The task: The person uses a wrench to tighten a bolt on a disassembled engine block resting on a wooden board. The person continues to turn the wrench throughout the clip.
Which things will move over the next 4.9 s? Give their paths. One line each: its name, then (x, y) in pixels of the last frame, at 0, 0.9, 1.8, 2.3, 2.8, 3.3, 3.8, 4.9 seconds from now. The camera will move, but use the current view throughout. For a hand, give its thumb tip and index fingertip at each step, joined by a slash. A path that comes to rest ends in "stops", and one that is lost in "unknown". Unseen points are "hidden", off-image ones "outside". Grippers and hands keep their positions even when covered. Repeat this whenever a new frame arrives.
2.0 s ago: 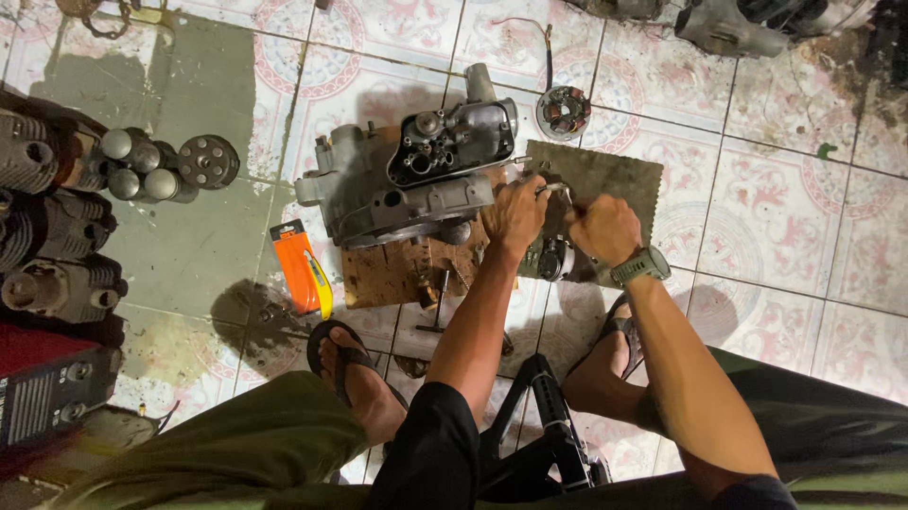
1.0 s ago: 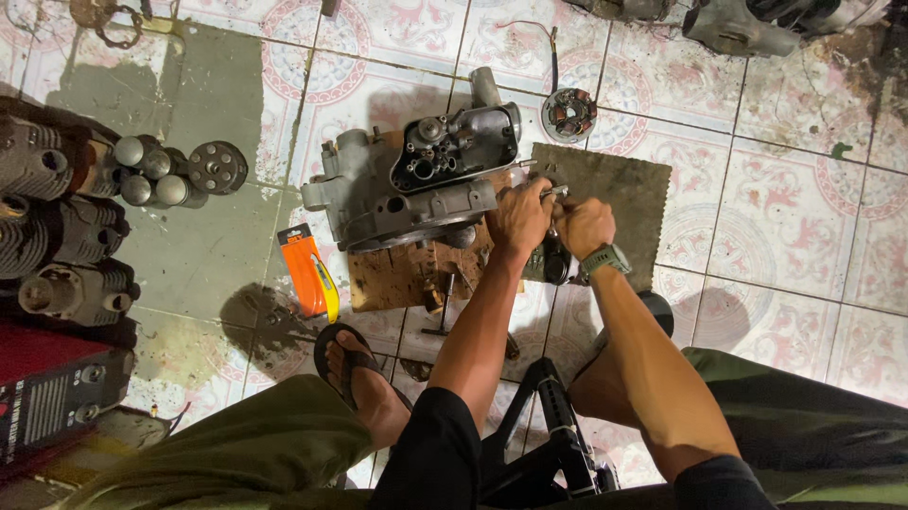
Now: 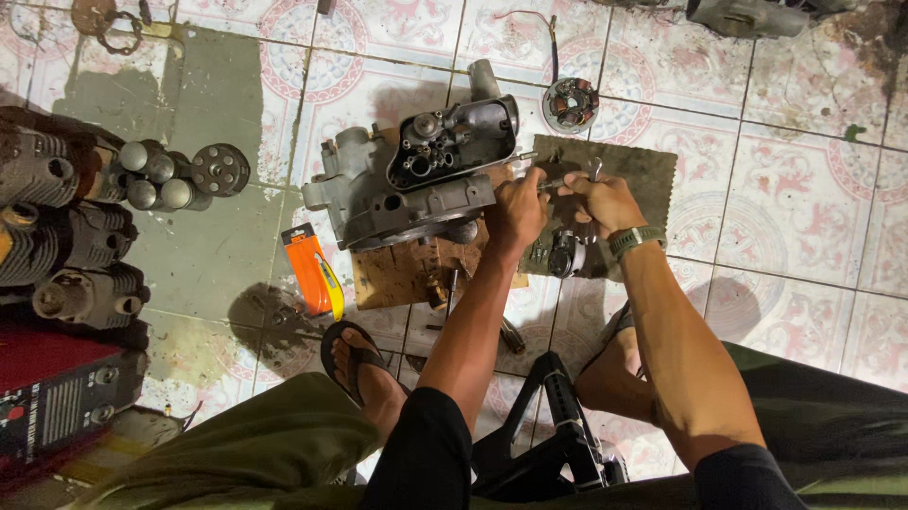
small silver wrench: (594, 176) (554, 222) (568, 201) (561, 196) (557, 198) (550, 200) (558, 204) (549, 200)
right hand: (566, 179)/(568, 183) (557, 232)/(567, 226) (577, 219)/(574, 212) (567, 202)/(580, 211) (564, 205)/(570, 208) (546, 214)/(553, 207) (556, 220)/(570, 216) (552, 224)/(566, 220)

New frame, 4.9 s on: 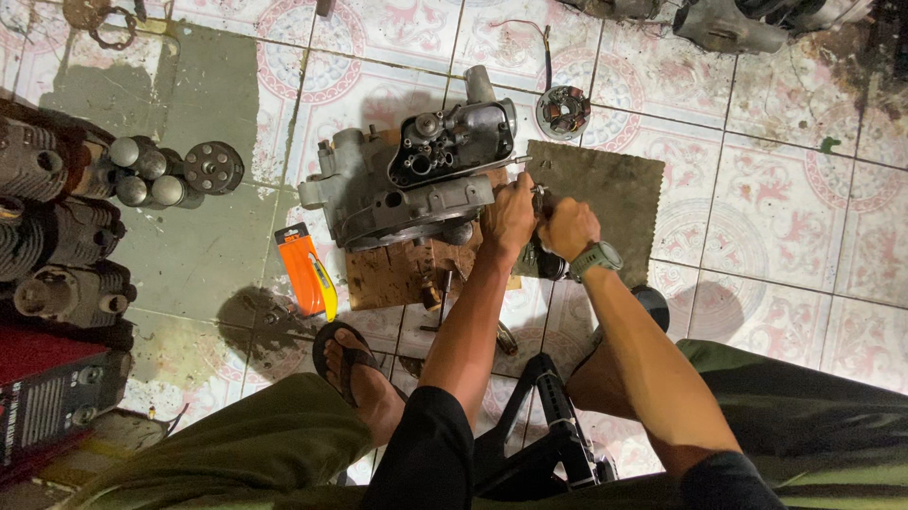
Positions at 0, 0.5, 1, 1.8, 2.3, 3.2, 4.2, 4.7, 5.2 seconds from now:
right hand: (545, 226)/(559, 222) (550, 228)/(559, 224) (560, 227)/(577, 222) (549, 205)/(570, 204) (532, 220)/(544, 220) (555, 204)/(572, 216) (556, 208)/(577, 217) (546, 210)/(567, 222) (533, 222)/(545, 215)

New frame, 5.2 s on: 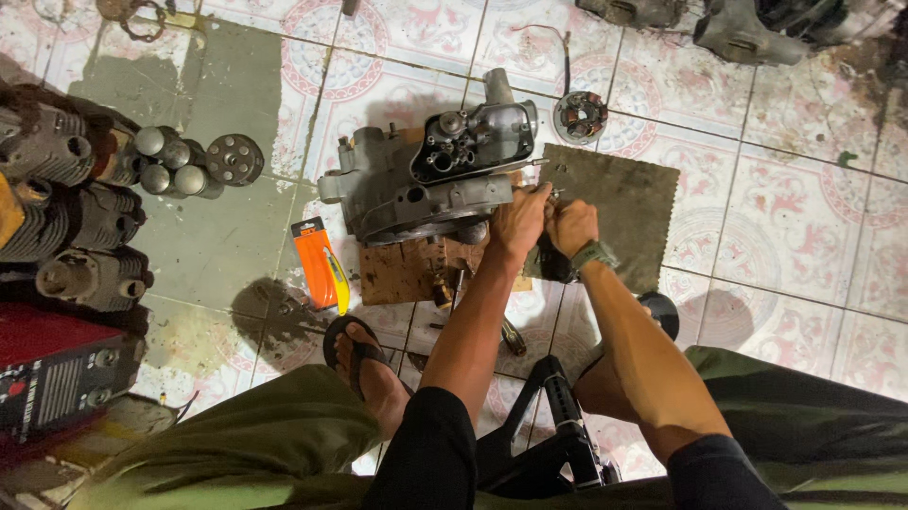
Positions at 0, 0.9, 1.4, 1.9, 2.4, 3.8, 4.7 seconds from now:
small silver wrench: (556, 204) (567, 199) (563, 204) (563, 205) (567, 201) (575, 207) (565, 194)
right hand: (547, 223)/(560, 217) (570, 211)/(588, 218) (561, 230)/(583, 229) (554, 231)/(569, 236) (574, 216)/(583, 225) (569, 222)/(575, 228) (573, 205)/(590, 218)

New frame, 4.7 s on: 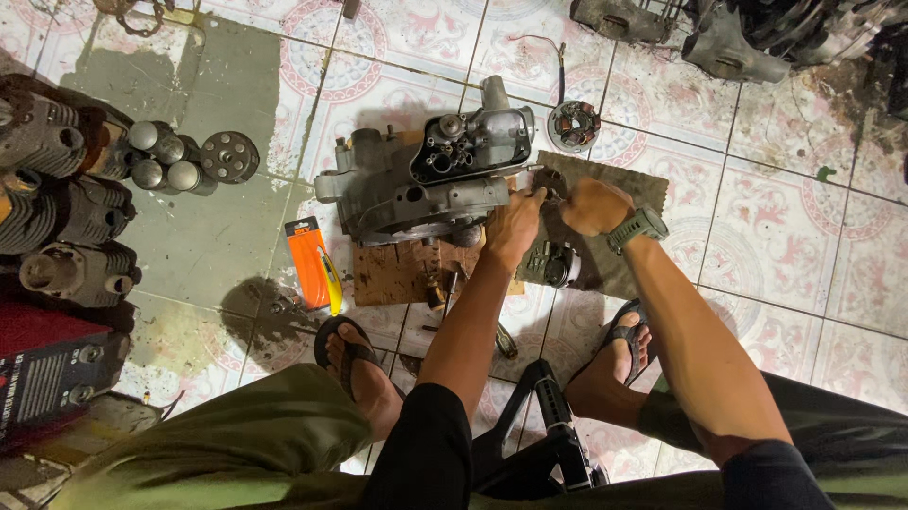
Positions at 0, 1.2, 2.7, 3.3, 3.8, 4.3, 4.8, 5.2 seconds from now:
right hand: (565, 211)/(582, 224) (572, 216)/(587, 233) (571, 233)/(588, 242) (570, 200)/(590, 219) (557, 227)/(579, 230) (563, 240)/(577, 240) (573, 215)/(587, 224) (568, 203)/(583, 224)

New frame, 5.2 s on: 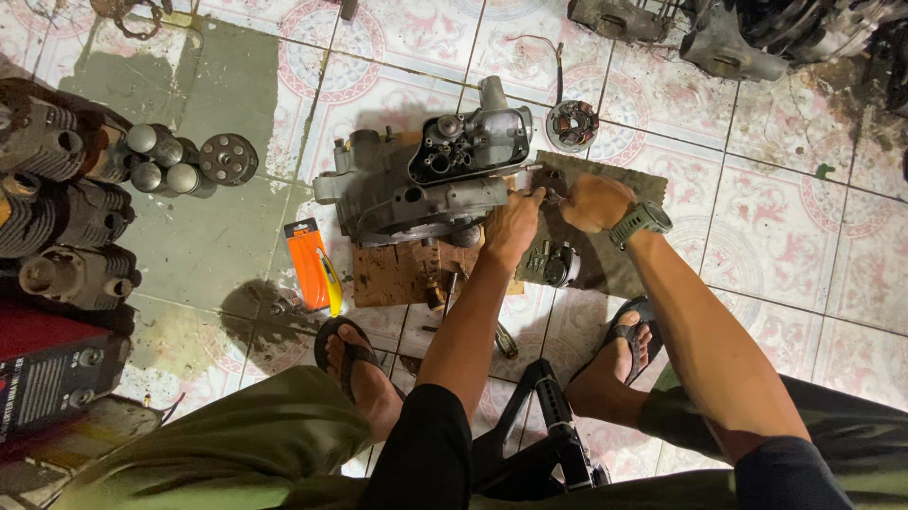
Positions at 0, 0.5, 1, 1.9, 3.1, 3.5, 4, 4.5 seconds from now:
right hand: (565, 203)/(580, 224) (550, 230)/(561, 235) (556, 230)/(579, 243) (565, 207)/(579, 219) (573, 222)/(589, 223) (568, 202)/(588, 222) (556, 233)/(575, 240) (555, 245)/(574, 241)

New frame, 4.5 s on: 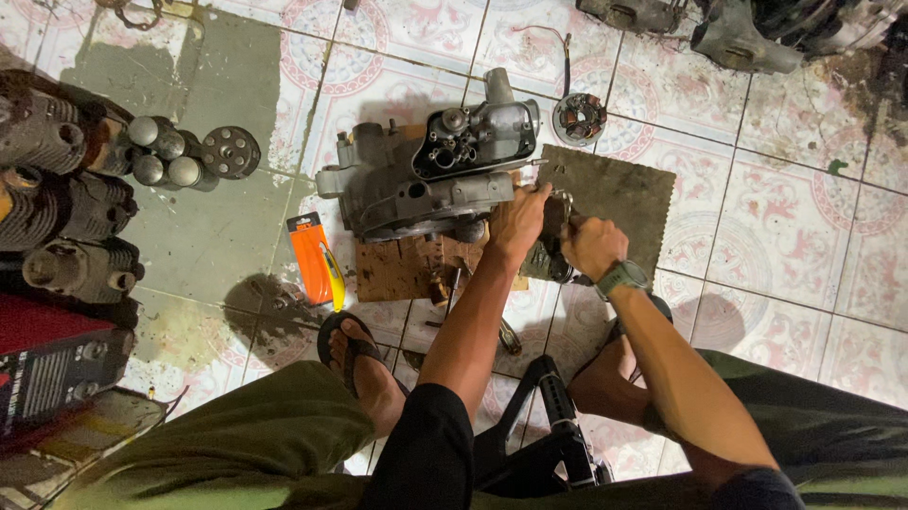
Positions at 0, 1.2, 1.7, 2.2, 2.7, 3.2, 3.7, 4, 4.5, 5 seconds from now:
right hand: (561, 243)/(580, 239) (571, 209)/(583, 218) (558, 240)/(572, 237) (582, 214)/(592, 224) (572, 200)/(592, 222) (567, 213)/(573, 221) (583, 240)/(588, 227) (584, 212)/(598, 224) (575, 201)/(591, 217) (567, 211)/(566, 222)

